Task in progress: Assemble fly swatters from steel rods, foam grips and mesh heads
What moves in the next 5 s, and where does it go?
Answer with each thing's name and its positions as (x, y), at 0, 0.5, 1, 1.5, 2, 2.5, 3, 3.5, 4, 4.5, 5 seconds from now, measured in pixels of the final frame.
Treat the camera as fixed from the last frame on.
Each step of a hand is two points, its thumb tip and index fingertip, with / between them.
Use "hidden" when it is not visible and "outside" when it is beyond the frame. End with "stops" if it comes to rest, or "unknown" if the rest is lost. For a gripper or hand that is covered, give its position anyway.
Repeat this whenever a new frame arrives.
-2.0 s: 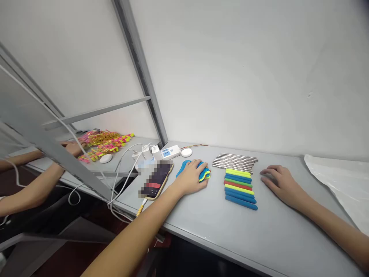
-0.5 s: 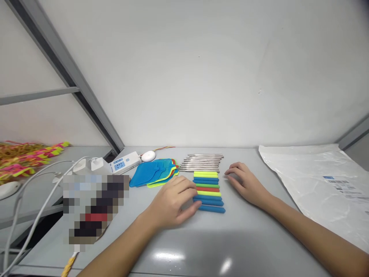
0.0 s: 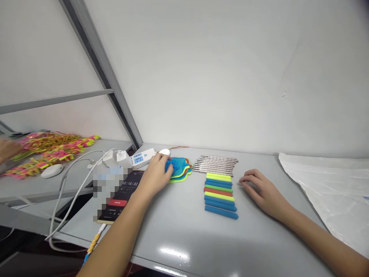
blue mesh swatter head: (175, 165) (175, 167) (175, 166) (168, 189) (185, 248) (179, 221) (179, 209) stops
blue foam grip: (221, 212) (221, 212) (221, 212) (221, 212) (221, 212) (218, 210) (235, 192) (228, 206) (242, 216) (246, 215) (246, 222)
left hand: (172, 165)/(173, 161) (173, 167)/(175, 165) (174, 167)/(175, 167) (175, 166)/(172, 166) (216, 237)/(214, 227) (206, 228)/(204, 217) (226, 176)/(222, 167) (224, 188)/(230, 197) (244, 222)/(246, 209) (245, 222)/(250, 208) (248, 231)/(252, 211)
right hand: (246, 185)/(241, 184) (245, 186)/(240, 185) (245, 186)/(240, 185) (244, 186)/(239, 185) (243, 193)/(241, 192) (231, 220)/(232, 215) (242, 196)/(242, 194) (231, 172)/(230, 177) (201, 156)/(203, 157) (200, 156)/(202, 158) (224, 124)/(227, 123)

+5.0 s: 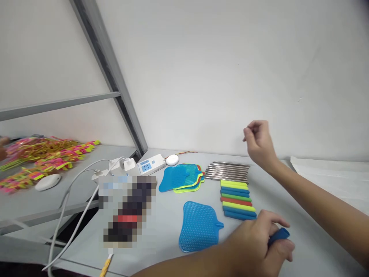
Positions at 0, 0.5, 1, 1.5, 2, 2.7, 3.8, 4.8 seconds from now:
blue foam grip: (278, 236) (285, 217) (288, 219) (292, 223) (288, 223) (286, 226) (288, 230) (303, 230)
telescopic steel rod: (246, 137) (315, 185) (338, 191) (346, 205) (336, 213) hidden hidden hidden
left hand: (290, 249)/(288, 225) (305, 221)/(302, 225) (308, 219)/(301, 229) (314, 225)/(309, 236) (315, 226)/(299, 233) (311, 231)/(299, 239) (312, 235)/(314, 244) (323, 235)/(315, 243)
right hand: (246, 129)/(247, 127) outside/(354, 158) outside outside (347, 155)/(351, 188) (348, 190)/(339, 220) (332, 201)/(328, 226) outside/(362, 219)

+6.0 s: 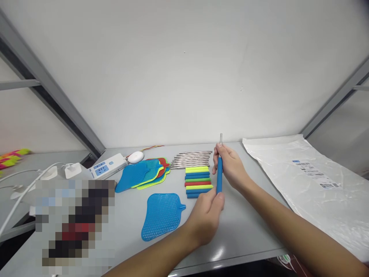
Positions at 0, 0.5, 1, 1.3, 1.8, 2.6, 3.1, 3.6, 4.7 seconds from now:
blue mesh swatter head: (163, 215) (163, 215) (163, 215) (171, 222) (169, 222) (181, 206) (179, 213) (180, 175) (173, 168)
blue foam grip: (220, 177) (223, 178) (239, 189) hidden hidden (240, 171) (242, 171) (251, 166) (227, 167)
telescopic steel rod: (221, 142) (226, 142) (228, 157) (199, 194) (201, 195) (204, 184) (201, 191) (212, 171) (209, 166)
left hand: (222, 193)/(220, 210) (223, 196)/(219, 211) (176, 190)/(173, 203) (179, 202)/(179, 197) (176, 182)/(172, 193) (188, 170)/(183, 180) (192, 174)/(186, 184) (169, 154)/(166, 152) (172, 157)/(177, 156)
right hand: (220, 144)/(215, 155) (224, 146)/(220, 157) (230, 160)/(230, 178) (208, 193)/(207, 203) (207, 193)/(207, 200) (211, 174)/(220, 183) (207, 179)/(217, 188) (216, 163)/(226, 175) (214, 167)/(221, 171)

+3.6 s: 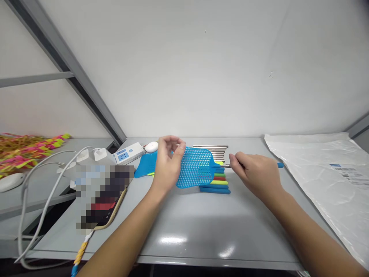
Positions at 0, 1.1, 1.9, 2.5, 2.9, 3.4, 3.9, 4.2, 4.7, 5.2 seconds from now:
blue mesh swatter head: (194, 167) (187, 159) (174, 147) (170, 142) (141, 133) (107, 115) (96, 107) (41, 92) (35, 94) (34, 97)
blue foam grip: (277, 165) (245, 164) (244, 189) (242, 218) (248, 221) (250, 218) (256, 214) (259, 220) (274, 212) (284, 204)
telescopic steel rod: (228, 165) (225, 161) (205, 172) (199, 172) (184, 168) (173, 161) (171, 155) (153, 155) (157, 152) (160, 149)
left hand: (184, 145)/(180, 142) (186, 147)/(191, 147) (198, 158)/(217, 164) (188, 151)/(203, 166) (157, 140)/(172, 152) (156, 141)/(167, 155) (188, 159)/(202, 175) (138, 138)/(152, 153) (176, 154)/(193, 169) (161, 145)/(175, 156)
right hand: (233, 158)/(243, 172) (231, 161)/(238, 167) (209, 179)/(211, 189) (204, 179)/(213, 195) (203, 188)/(219, 203) (202, 185)/(216, 197) (209, 182)/(222, 193) (206, 191)/(222, 200) (221, 187)/(234, 201) (234, 186)/(253, 198)

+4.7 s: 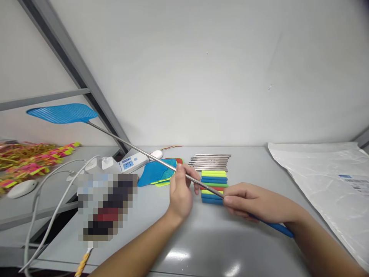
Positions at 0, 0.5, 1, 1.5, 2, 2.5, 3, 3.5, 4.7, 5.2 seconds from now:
blue mesh swatter head: (63, 114) (62, 117) (16, 115) (41, 125) (44, 138) (46, 146) (79, 138) (74, 134) (121, 163) (159, 168)
blue foam grip: (278, 227) (290, 219) (279, 202) (272, 191) (288, 189) (272, 196) (273, 192) (280, 192) (268, 196) (260, 202)
telescopic steel rod: (161, 162) (164, 159) (147, 158) (163, 160) (176, 166) (169, 174) (178, 167) (183, 165) (203, 181) (216, 189)
left hand: (180, 164)/(196, 179) (166, 155)/(178, 166) (197, 162)/(193, 183) (182, 156)/(184, 176) (165, 153)/(169, 171) (202, 171)/(203, 191) (123, 149)/(143, 152) (128, 143)/(151, 150) (131, 161)/(146, 147) (170, 169)/(182, 159)
right hand: (224, 199)/(237, 214) (237, 198)/(257, 211) (238, 189)/(248, 203) (260, 190)/(260, 196) (269, 184)/(278, 182) (251, 193)/(261, 194) (255, 191)/(264, 194) (258, 190)/(269, 195) (255, 195)/(266, 203) (246, 202)/(263, 210)

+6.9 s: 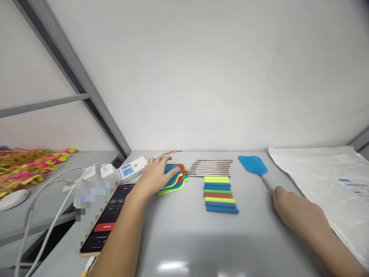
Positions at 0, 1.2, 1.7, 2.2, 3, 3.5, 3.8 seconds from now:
blue mesh swatter head: (170, 172) (162, 184) (178, 243) (176, 216) stops
telescopic steel rod: hidden hidden hidden (227, 146) (247, 174) (224, 182) (255, 168)
blue foam grip: (223, 210) (223, 210) (223, 210) (228, 214) (214, 172) (192, 166) (199, 173)
left hand: (179, 168)/(174, 160) (168, 166)/(168, 168) (196, 217)/(196, 217) (218, 211)/(211, 208) (209, 176)/(210, 177) (196, 165)/(195, 164) (203, 171)/(200, 171)
right hand: (274, 193)/(279, 205) (222, 158)/(223, 161) (218, 160)/(218, 162) (233, 153)/(235, 152) (251, 177)/(250, 183) (232, 185)/(234, 190) (250, 176)/(245, 176)

